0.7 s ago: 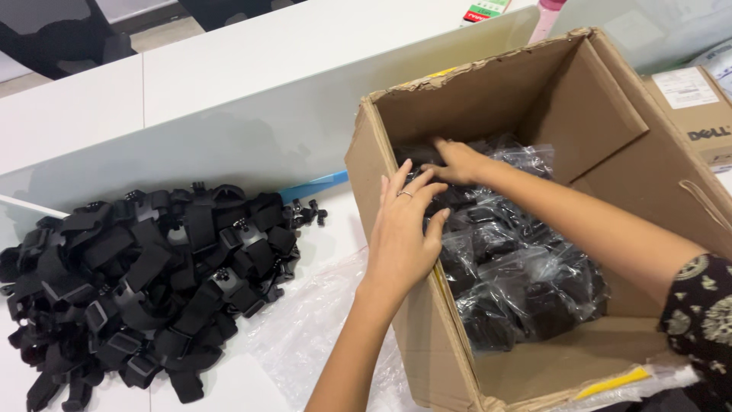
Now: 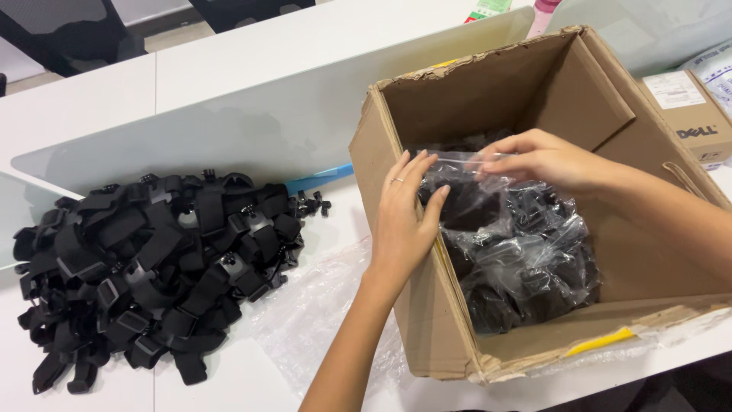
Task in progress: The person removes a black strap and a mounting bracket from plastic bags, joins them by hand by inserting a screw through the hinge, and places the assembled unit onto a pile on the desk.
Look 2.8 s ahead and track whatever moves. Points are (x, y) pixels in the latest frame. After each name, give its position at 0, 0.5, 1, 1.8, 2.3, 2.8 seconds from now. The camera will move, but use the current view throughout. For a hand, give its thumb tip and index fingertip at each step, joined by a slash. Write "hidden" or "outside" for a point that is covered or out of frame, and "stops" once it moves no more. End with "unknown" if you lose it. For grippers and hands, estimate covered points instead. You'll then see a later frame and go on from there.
clear zip bag with black strap: (467, 195) (459, 268) (313, 403) outside (256, 408) outside
left hand: (446, 190)/(434, 158) (407, 235)/(384, 188) (313, 368)/(306, 341) outside outside/(253, 410) outside
right hand: (490, 166)/(473, 168) (507, 210)/(482, 226) (364, 410)/(356, 384) outside outside outside

